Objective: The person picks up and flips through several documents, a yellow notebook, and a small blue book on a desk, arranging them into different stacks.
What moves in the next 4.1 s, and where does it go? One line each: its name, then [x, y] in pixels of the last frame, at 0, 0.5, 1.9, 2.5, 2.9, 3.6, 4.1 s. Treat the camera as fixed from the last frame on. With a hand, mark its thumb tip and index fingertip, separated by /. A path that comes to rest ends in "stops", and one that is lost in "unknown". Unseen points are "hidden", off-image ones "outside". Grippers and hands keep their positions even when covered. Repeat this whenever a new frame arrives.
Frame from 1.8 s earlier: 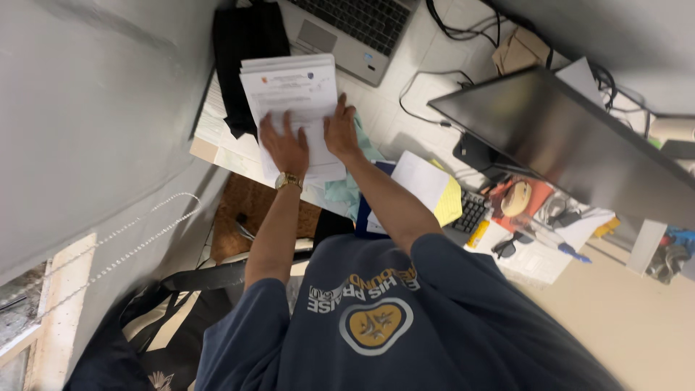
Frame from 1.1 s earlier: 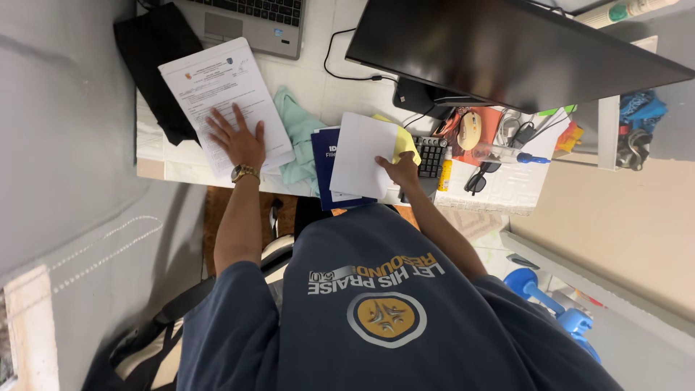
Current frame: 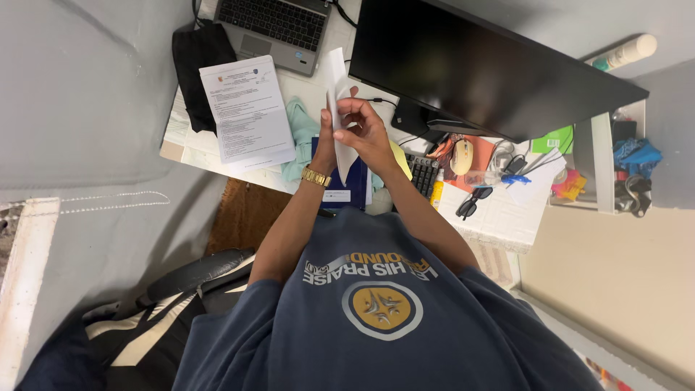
folded white printed sheets: [340, 112] [340, 110] [369, 86] [350, 65] [350, 84] [330, 97] [362, 89]
left hand: [321, 109]/[350, 91] [313, 99]/[358, 89] [343, 141]/[349, 126] [335, 124]/[344, 113] [326, 130]/[348, 119] [296, 128]/[340, 122] [338, 140]/[321, 103]
right hand: [335, 135]/[340, 106] [355, 121]/[352, 104] [406, 95]/[380, 97] [333, 134]/[353, 95] [373, 90]/[412, 48] [373, 92]/[378, 71] [335, 143]/[333, 130]

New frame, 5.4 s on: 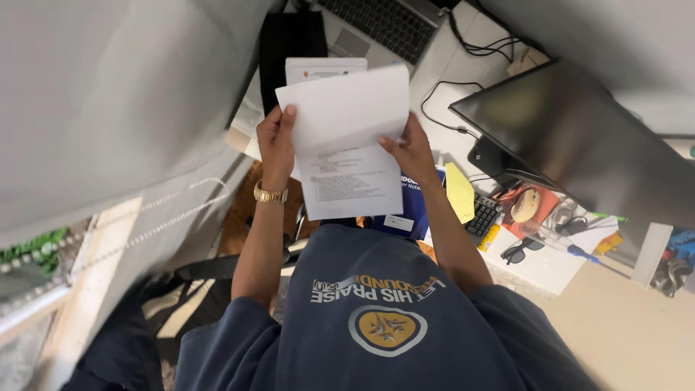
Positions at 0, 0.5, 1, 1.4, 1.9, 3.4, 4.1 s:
folded white printed sheets: [345, 141] [356, 125] [387, 165] [357, 164] [354, 144] [317, 113] [317, 113]
small blue notebook: [408, 204] [408, 204] [408, 204] [408, 204] [408, 204] [408, 204] [398, 185]
left hand: [291, 109]/[302, 114] [332, 116]/[330, 103] [353, 146]/[353, 126] [324, 120]/[334, 116] [302, 120]/[314, 110] [326, 140]/[316, 124] [376, 175]/[367, 163]
right hand: [381, 136]/[391, 110] [354, 132]/[366, 96] [368, 146]/[375, 142] [366, 171]/[370, 177] [379, 158]/[384, 136] [408, 168]/[414, 158] [410, 199]/[419, 185]

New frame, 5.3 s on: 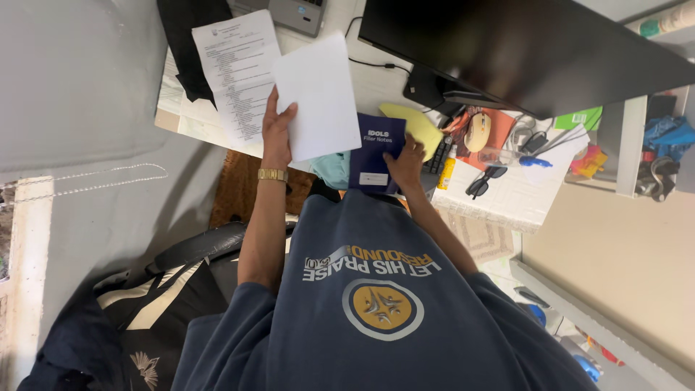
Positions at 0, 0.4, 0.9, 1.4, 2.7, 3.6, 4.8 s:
white printed document with letterhead: [316, 98] [336, 101] [361, 88] [364, 73] [361, 55] [278, 136] [267, 82]
small blue notebook: [376, 154] [371, 165] [371, 165] [371, 165] [371, 165] [371, 165] [414, 148]
left hand: [297, 107]/[280, 85] [310, 102]/[298, 80] [362, 142]/[341, 83] [347, 148]/[351, 82] [327, 100]/[324, 81] [253, 133]/[234, 128] [242, 93]/[217, 73]
right hand: [389, 142]/[399, 132] [370, 122]/[357, 118] [392, 99]/[365, 93] [377, 120]/[359, 84] [387, 129]/[389, 119] [311, 120]/[318, 116] [382, 123]/[392, 106]

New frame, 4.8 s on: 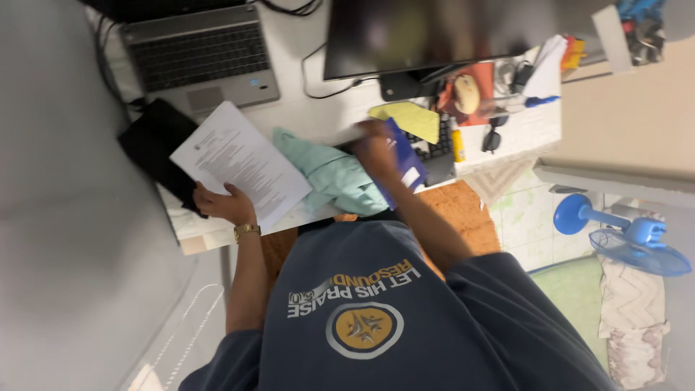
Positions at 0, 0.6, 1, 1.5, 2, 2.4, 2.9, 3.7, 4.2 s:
white printed document with letterhead: [240, 165] [215, 177] stops
small blue notebook: [401, 163] [385, 179] [387, 187] [389, 210] stops
yellow lined paper: [408, 119] [394, 124] [416, 148] [371, 143] [373, 138] [371, 160] [372, 161] [367, 166] [367, 174]
left hand: [225, 186]/[195, 184] [364, 152]/[351, 137] [385, 154]/[360, 139] [362, 144]/[343, 129] [328, 134]/[340, 139] [339, 168]/[338, 163] [332, 171]/[335, 163] [344, 176]/[353, 164] [336, 174]/[341, 163]
right hand: [359, 147]/[360, 129] [414, 130]/[421, 130] [431, 152]/[427, 139] [407, 151]/[407, 142] [408, 139]/[408, 137] [408, 148]/[410, 143] [410, 147]/[405, 141] [362, 190]/[368, 175] [367, 165]/[363, 162]

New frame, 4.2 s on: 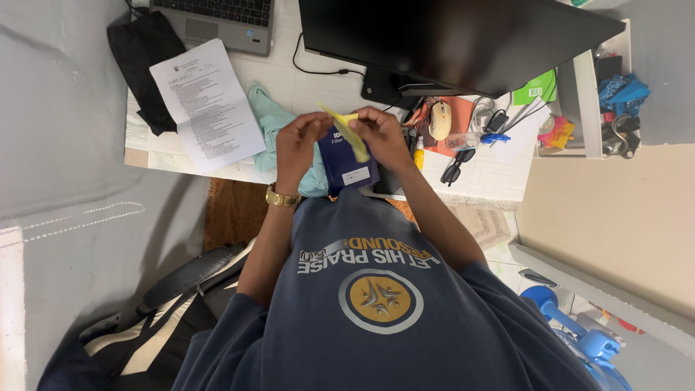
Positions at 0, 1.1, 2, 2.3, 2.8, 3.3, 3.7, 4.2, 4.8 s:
yellow lined paper: [347, 131] [340, 110] [344, 123] [349, 141] [347, 139] [346, 117] [342, 118] [288, 157] [184, 95]
left hand: [318, 119]/[327, 113] [303, 88]/[296, 83] [321, 143]/[303, 131] [325, 130]/[319, 122] [307, 132]/[314, 128] [294, 135]/[301, 119] [310, 132]/[309, 117] [255, 177]/[255, 155] [155, 111]/[151, 84]
right hand: [350, 123]/[348, 121] [368, 84]/[364, 87] [361, 89]/[364, 87] [345, 113]/[348, 96] [389, 131]/[381, 123] [390, 111]/[387, 102] [382, 110]/[377, 97] [320, 146]/[318, 142] [207, 88]/[208, 80]

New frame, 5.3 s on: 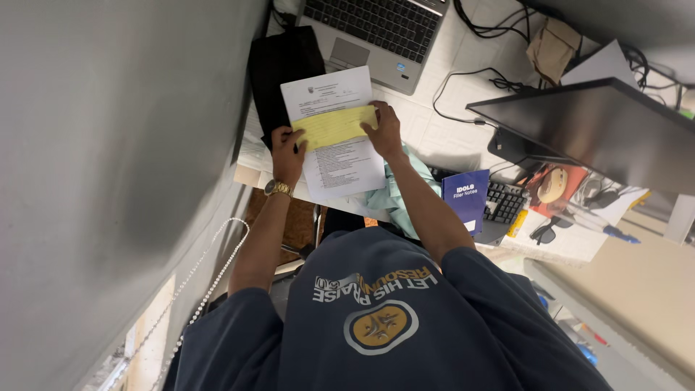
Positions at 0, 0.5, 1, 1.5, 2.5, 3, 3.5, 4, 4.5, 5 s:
yellow lined paper: [335, 127] [372, 146] [411, 290] stops
folded white worksheets with handwriting: [614, 206] [614, 206] [614, 206] [626, 182] outside [562, 182] [437, 173] [418, 144] [387, 162] [422, 196]
left hand: [307, 143]/[304, 131] [304, 147]/[296, 138] [403, 148]/[405, 140] [607, 255]/[612, 256] [662, 237]/[663, 227] [527, 196]/[550, 172] [403, 187]/[430, 157] [411, 199]/[401, 169] [356, 198]/[351, 195] [374, 205]/[376, 193]
right hand: [364, 125]/[372, 104] [373, 135]/[389, 111] [642, 257]/[627, 250] [600, 199]/[624, 215] outside [533, 269]/[562, 229] [440, 261]/[436, 231] [513, 152]/[499, 164] [459, 176]/[494, 144] [465, 164]/[461, 152]

